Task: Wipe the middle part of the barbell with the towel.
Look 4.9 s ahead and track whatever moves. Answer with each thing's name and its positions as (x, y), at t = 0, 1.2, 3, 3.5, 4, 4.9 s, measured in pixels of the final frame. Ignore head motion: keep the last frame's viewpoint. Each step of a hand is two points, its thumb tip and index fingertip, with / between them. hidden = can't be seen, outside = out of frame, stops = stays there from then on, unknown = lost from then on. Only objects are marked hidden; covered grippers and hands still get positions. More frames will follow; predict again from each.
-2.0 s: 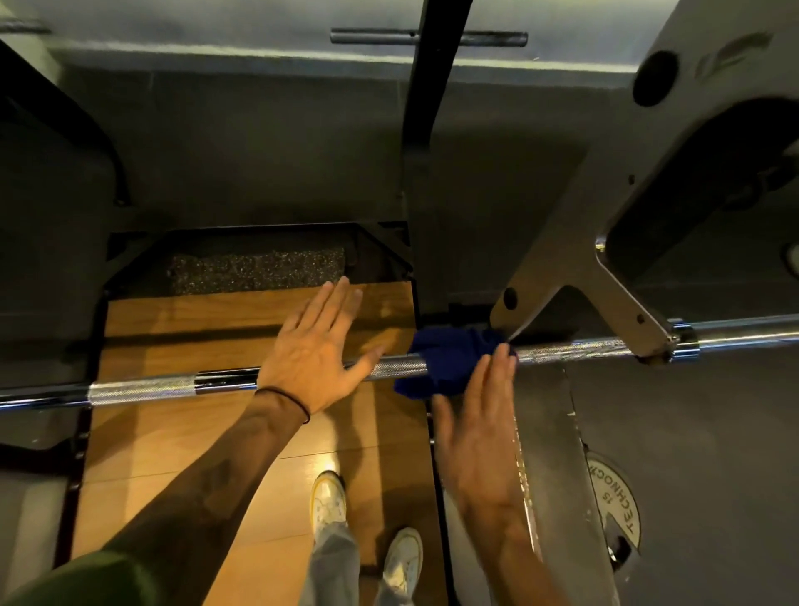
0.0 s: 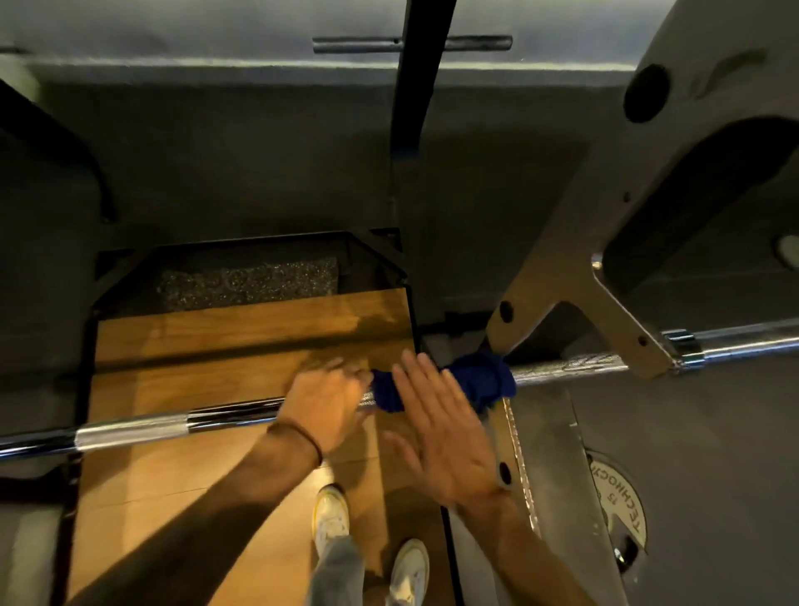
blue towel: (457, 381) (465, 391) (580, 385) (569, 379) (578, 408) (582, 420)
chrome barbell: (367, 397) (404, 395) (468, 376) (478, 399) (489, 423) (498, 437)
left hand: (364, 421)/(364, 389) (379, 408)/(380, 334) (456, 393)/(446, 365) unknown
right hand: (384, 424)/(404, 366) (450, 410)/(485, 369) (500, 423)/(509, 366) (507, 429)/(512, 375) (539, 454)/(544, 398) (541, 455)/(550, 398)

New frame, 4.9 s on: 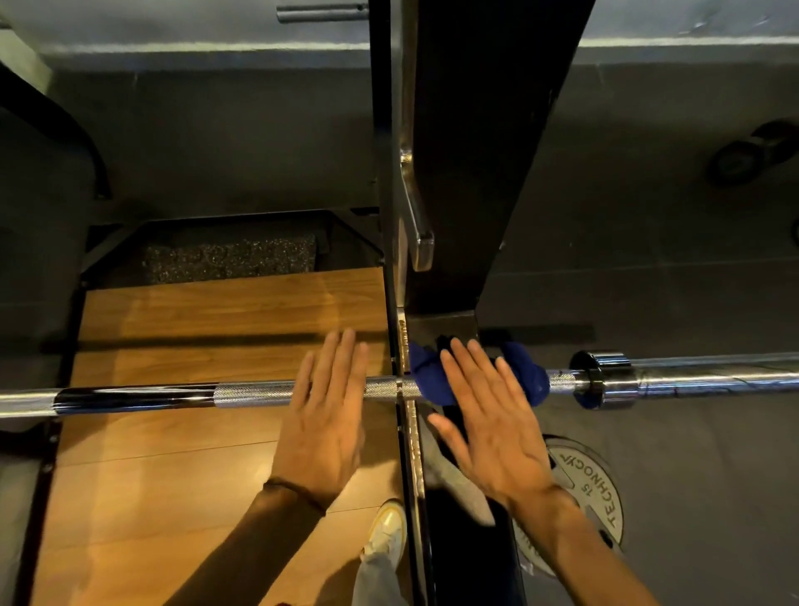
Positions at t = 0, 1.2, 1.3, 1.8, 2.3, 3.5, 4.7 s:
blue towel: (482, 372) (483, 355) (494, 352) (542, 341) (478, 334) (473, 362) (456, 353)
chrome barbell: (395, 387) (394, 361) (396, 361) (395, 349) (393, 343) (395, 368) (391, 359)
left hand: (357, 415)/(353, 343) (401, 379)/(369, 298) (400, 378)/(369, 296) (394, 356)/(365, 278) (392, 350)/(370, 263) (387, 375)/(377, 344) (412, 377)/(379, 307)
right hand: (434, 406)/(453, 349) (410, 403)/(429, 344) (457, 382)/(483, 333) (446, 357)/(488, 316) (419, 381)/(433, 327) (399, 399)/(429, 341) (394, 409)/(409, 348)

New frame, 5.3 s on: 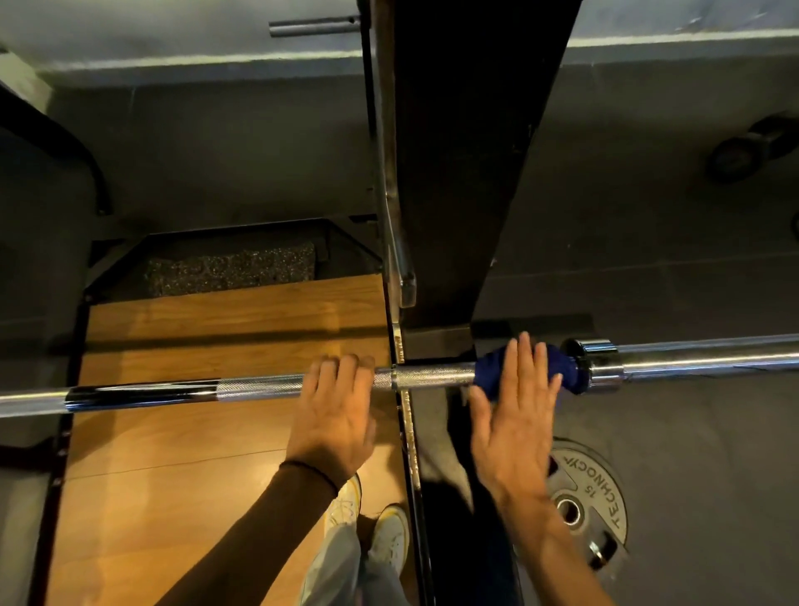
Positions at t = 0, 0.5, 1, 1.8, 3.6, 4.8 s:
blue towel: (524, 369) (512, 357) (540, 380) (545, 400) (481, 394) (502, 397)
chrome barbell: (392, 377) (394, 366) (394, 387) (394, 405) (393, 403) (413, 399)
left hand: (368, 415)/(362, 361) (385, 366)/(364, 355) (383, 405)/(367, 385) (408, 426)/(383, 354) (377, 349)/(365, 373) (423, 407)/(390, 390)
right hand: (478, 378)/(515, 342) (475, 364)/(502, 327) (456, 380)/(484, 352) (480, 399)/(517, 364) (464, 420)/(485, 370) (420, 427)/(455, 371)

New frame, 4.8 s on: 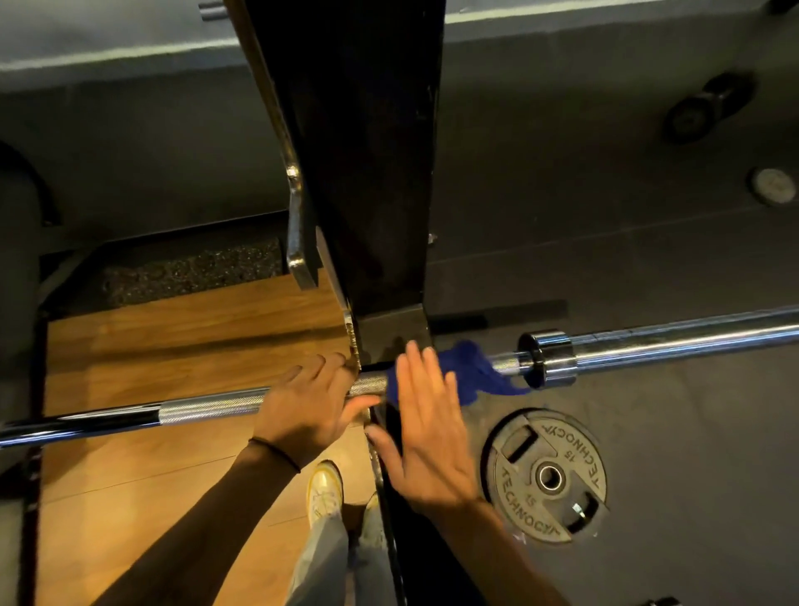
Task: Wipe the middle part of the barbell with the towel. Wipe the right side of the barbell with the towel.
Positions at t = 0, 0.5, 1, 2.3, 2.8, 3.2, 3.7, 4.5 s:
blue towel: (454, 372) (437, 358) (494, 371) (469, 373) (417, 379) (467, 370) (418, 427) outside
chrome barbell: (367, 384) (363, 366) (355, 386) (377, 371) (372, 369) (390, 367) (370, 379) (354, 376)
left hand: (376, 390)/(345, 377) (383, 357)/(354, 357) (349, 363)/(335, 401) (341, 348)/(322, 310) (342, 349)/(319, 310) (355, 359)/(325, 306) (375, 437)/(336, 350) outside
right hand: (374, 410)/(407, 351) (407, 390)/(433, 332) (435, 357)/(480, 328) (438, 379)/(481, 342) (395, 412)/(424, 354) (438, 377)/(488, 339) (462, 427)/(442, 394) unknown

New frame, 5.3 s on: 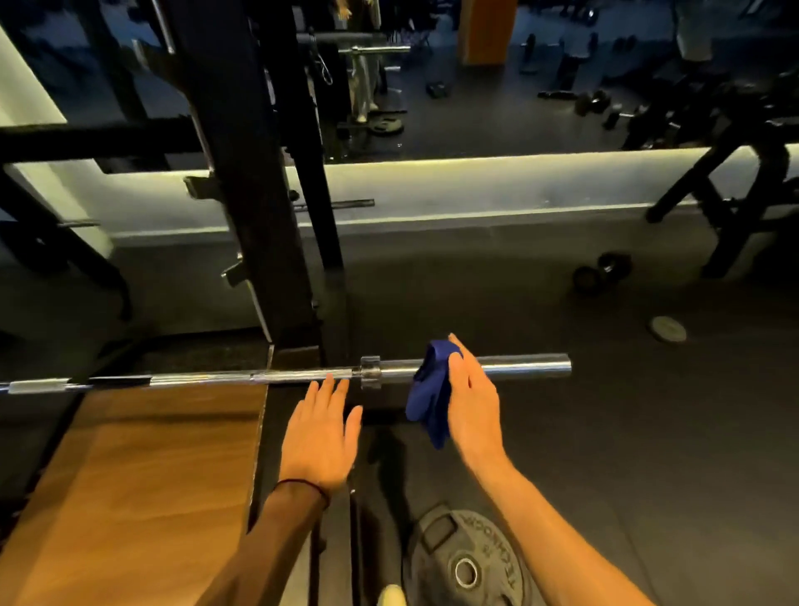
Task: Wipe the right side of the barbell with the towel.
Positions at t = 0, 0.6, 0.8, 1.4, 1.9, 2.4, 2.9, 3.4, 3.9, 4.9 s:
blue towel: (432, 389) (405, 370) (409, 363) (415, 361) (403, 354) (401, 355) (411, 357) (416, 344) (408, 349) (414, 343)
chrome barbell: (268, 376) (303, 387) (303, 391) (303, 389) (301, 389) (303, 381) stops
left hand: (358, 405)/(344, 373) (372, 347)/(370, 358) (369, 346)/(366, 362) (367, 346)/(366, 358) (365, 358)/(365, 355) (368, 331)/(365, 347) (367, 334)/(358, 359) (367, 333)/(359, 352) (356, 324)/(355, 327) (357, 321)/(350, 309)
right hand: (452, 356)/(448, 334) (392, 385)/(404, 360) (377, 362)/(395, 351) (401, 360)/(421, 346) (358, 366)/(384, 344) (393, 382)/(403, 349) (407, 361)/(424, 338) (368, 359)/(396, 334) (369, 367)/(385, 341) (365, 367)/(388, 340)

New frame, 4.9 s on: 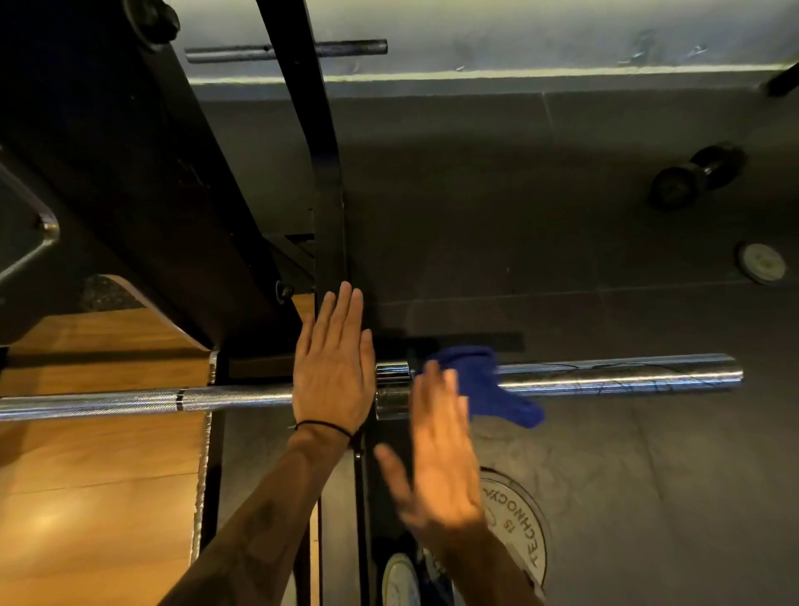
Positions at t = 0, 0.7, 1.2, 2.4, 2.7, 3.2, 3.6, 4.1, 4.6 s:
blue towel: (477, 385) (470, 380) (465, 343) (461, 338) (449, 343) (467, 342) (457, 340) (465, 345) (480, 343)
chrome barbell: (272, 396) (273, 389) (274, 356) (276, 352) (275, 352) (275, 354) (277, 354) stops
left hand: (366, 331)/(352, 295) (407, 366)/(385, 303) (368, 272)/(346, 236) (398, 305)/(380, 260) (399, 305)/(381, 259) (398, 307)/(380, 260) (396, 303)/(380, 258) (432, 297)/(395, 253) (418, 249)/(381, 215)
right hand: (383, 432)/(425, 369) (386, 446)/(419, 378) (387, 403)/(415, 327) (473, 389)/(481, 311) (472, 398)/(474, 321) (392, 411)/(430, 331) (389, 422)/(415, 328) (484, 411)/(480, 328) (468, 387)/(493, 314)

